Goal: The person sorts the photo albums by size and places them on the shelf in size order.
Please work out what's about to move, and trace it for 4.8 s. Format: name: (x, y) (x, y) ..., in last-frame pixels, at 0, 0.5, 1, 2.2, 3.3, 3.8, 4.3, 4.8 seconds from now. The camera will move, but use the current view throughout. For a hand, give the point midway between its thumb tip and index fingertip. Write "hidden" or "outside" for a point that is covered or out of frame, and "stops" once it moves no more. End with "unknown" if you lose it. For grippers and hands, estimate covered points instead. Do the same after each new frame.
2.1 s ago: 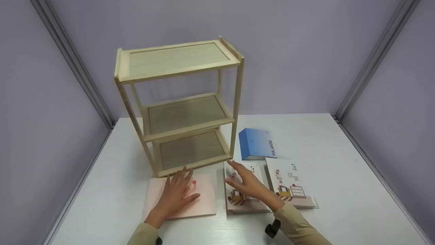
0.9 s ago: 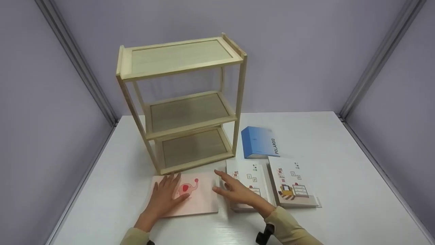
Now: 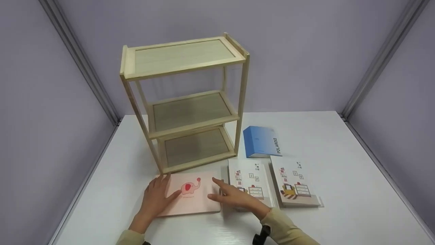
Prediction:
left hand: (177, 181) (168, 182) (166, 183) (162, 187) (162, 189) (163, 191) (163, 196) (161, 197)
right hand: (212, 184) (211, 189) (209, 192) (207, 195) (207, 200) (207, 200) (210, 200) (210, 196)

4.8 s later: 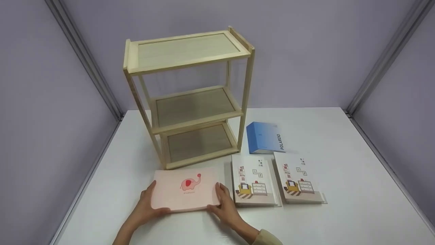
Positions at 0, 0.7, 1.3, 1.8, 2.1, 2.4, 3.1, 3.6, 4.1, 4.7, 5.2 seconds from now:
pink photo album with elephant cover: (186, 189) (185, 191) (185, 191) (184, 190) (186, 187) (188, 185) (191, 180) (193, 177) (195, 174) (197, 171) (199, 167)
left hand: (165, 192) (163, 194) (162, 194) (162, 194) (164, 192) (165, 190) (167, 187) (168, 184) (169, 182) (171, 179) (171, 178)
right hand: (213, 192) (212, 191) (211, 193) (210, 191) (213, 188) (215, 186) (218, 181) (221, 178) (223, 175) (226, 171) (227, 169)

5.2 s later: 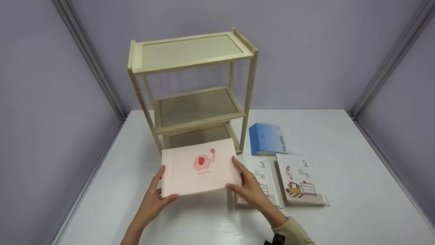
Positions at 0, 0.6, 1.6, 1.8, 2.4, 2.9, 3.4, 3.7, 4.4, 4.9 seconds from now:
pink photo album with elephant cover: (201, 167) (202, 165) (200, 161) (200, 160) (199, 156) (199, 152) (199, 150) (199, 148) (198, 143) (197, 141)
left hand: (174, 178) (174, 176) (172, 172) (172, 171) (171, 169) (171, 167) (170, 164) (170, 163) (169, 159) (168, 158)
right hand: (229, 170) (230, 167) (230, 162) (230, 161) (230, 157) (231, 155) (231, 152) (232, 151) (233, 146) (233, 144)

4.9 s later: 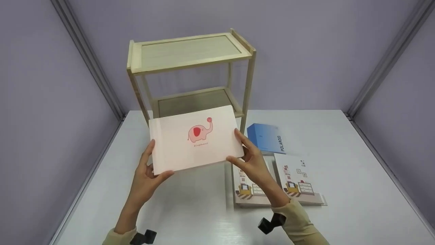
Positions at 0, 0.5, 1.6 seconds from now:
pink photo album with elephant cover: (196, 140) (194, 135) (193, 126)
left hand: (166, 156) (163, 152) (161, 146)
right hand: (232, 143) (231, 138) (233, 131)

